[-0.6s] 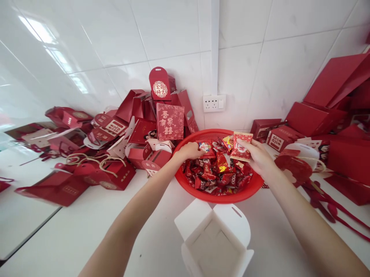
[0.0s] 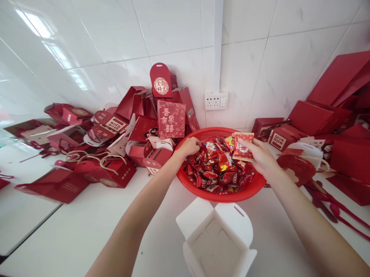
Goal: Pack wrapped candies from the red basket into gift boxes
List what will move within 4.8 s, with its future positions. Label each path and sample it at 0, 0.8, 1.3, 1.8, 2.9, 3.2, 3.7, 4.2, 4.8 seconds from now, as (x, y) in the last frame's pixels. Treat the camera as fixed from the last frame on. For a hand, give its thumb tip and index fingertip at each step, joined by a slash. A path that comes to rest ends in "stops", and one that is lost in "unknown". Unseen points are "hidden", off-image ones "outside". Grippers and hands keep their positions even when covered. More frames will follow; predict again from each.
left hand: (195, 149)/(201, 150) (201, 142)/(203, 143) (199, 152)/(204, 149) (206, 161)/(210, 162) (204, 171)/(211, 169) (206, 178)/(214, 167) (211, 161)/(210, 157) (208, 157)/(208, 151) (206, 173)/(214, 167)

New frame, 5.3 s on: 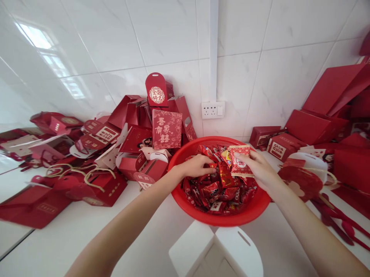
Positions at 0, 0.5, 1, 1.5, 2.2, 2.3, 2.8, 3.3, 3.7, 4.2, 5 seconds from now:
left hand: (217, 171)/(209, 174) (215, 169)/(213, 168) (209, 190)/(214, 191) (206, 194)/(209, 194) (217, 166)/(210, 169) (216, 164)/(212, 167) (213, 160)/(207, 163) (212, 157)/(205, 161) (210, 162)/(202, 163) (209, 165)/(205, 162) (205, 175)/(205, 174)

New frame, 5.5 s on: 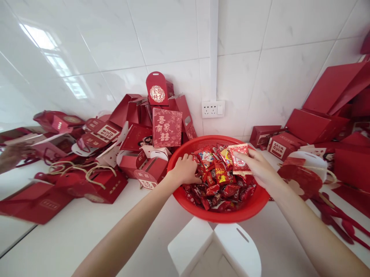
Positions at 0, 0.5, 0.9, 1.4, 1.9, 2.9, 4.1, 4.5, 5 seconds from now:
red snack packet with cream edges: (240, 158) (241, 160) (238, 190) (236, 200) (241, 201) (244, 216) (253, 218) (255, 217) (251, 220)
yellow and red candy packet: (226, 156) (226, 158) (220, 194) hidden hidden (221, 199) (225, 204) stops
small dark red wrapped candy: hidden (197, 172) (208, 191) (211, 195) (208, 196) (211, 202) (203, 203) (205, 252) outside
left hand: (200, 181)/(192, 175) (204, 176)/(199, 175) (210, 196)/(210, 182) (216, 199)/(216, 187) (212, 193)/(216, 187) (215, 197)/(214, 199) (214, 198)/(213, 206) (214, 273)/(224, 240) (218, 211)/(216, 213)
right hand: (231, 152)/(229, 152) (231, 150)/(229, 151) (226, 178)/(221, 173) (223, 194)/(222, 180) (227, 193)/(228, 181) (225, 208)/(225, 192) (239, 202)/(233, 184) (243, 199)/(234, 185) (254, 198)/(233, 187)

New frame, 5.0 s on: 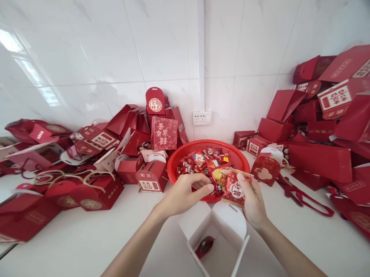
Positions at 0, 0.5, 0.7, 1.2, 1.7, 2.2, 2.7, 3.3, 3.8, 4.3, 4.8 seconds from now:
red and white gift box with flaps: (214, 241) (214, 241) (214, 241) (214, 241) (214, 241) (214, 241) (214, 241) (214, 241) (214, 241) (214, 241) (220, 248)
red snack packet with cream edges: (236, 189) (231, 192) (231, 193) (242, 188) (232, 195) (220, 257) (223, 260) stops
yellow and red candy packet: (220, 178) (213, 178) (213, 178) (216, 179) (216, 179) (217, 182) (217, 184) (216, 258) stops
left hand: (214, 186)/(213, 192) (219, 185)/(222, 183) (219, 185)/(219, 184) (218, 185)/(217, 182) (216, 183)/(212, 161) (217, 186)/(216, 165) (218, 194)/(215, 174) (210, 183)/(217, 177) (213, 188)/(217, 182) (214, 193)/(217, 184) (206, 195)/(207, 190)
right hand: (237, 172)/(223, 171) (231, 178)/(218, 173) (234, 176)/(223, 172) (246, 169)/(233, 177) (235, 175)/(236, 176) (221, 233)/(213, 240) (225, 184)/(227, 169) (215, 225)/(211, 231) (214, 264)/outside outside/(214, 261) (246, 259)/(240, 241)

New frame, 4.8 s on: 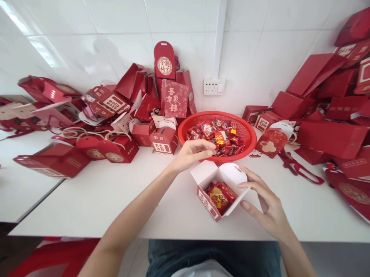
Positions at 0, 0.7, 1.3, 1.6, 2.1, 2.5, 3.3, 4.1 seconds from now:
red and white gift box with flaps: (220, 192) (220, 192) (225, 200) (225, 197) (223, 190) (222, 191) (222, 192) (220, 189)
left hand: (215, 153)/(215, 151) (207, 190)/(204, 167) (211, 205)/(216, 194) (217, 207)/(218, 195) (216, 188)/(215, 176) (216, 189)/(216, 176) (216, 188)/(215, 174) (230, 210)/(224, 178)
right hand: (241, 199)/(238, 188) (239, 192)/(240, 186) (236, 192)/(247, 173) (235, 191)/(242, 174) (231, 183)/(237, 173) (231, 184)/(234, 174) (236, 185)/(234, 175) (231, 191)/(227, 186)

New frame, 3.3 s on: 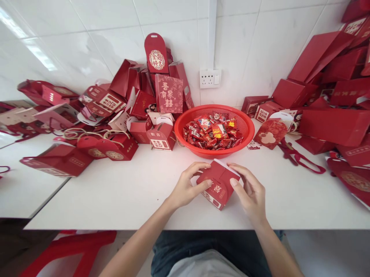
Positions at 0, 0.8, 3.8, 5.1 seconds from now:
left hand: (212, 181)/(211, 168) (226, 202)/(220, 171) (176, 142)/(175, 135) (222, 193)/(224, 191)
right hand: (232, 178)/(229, 168) (227, 183)/(222, 179) (276, 179)/(272, 177) unknown

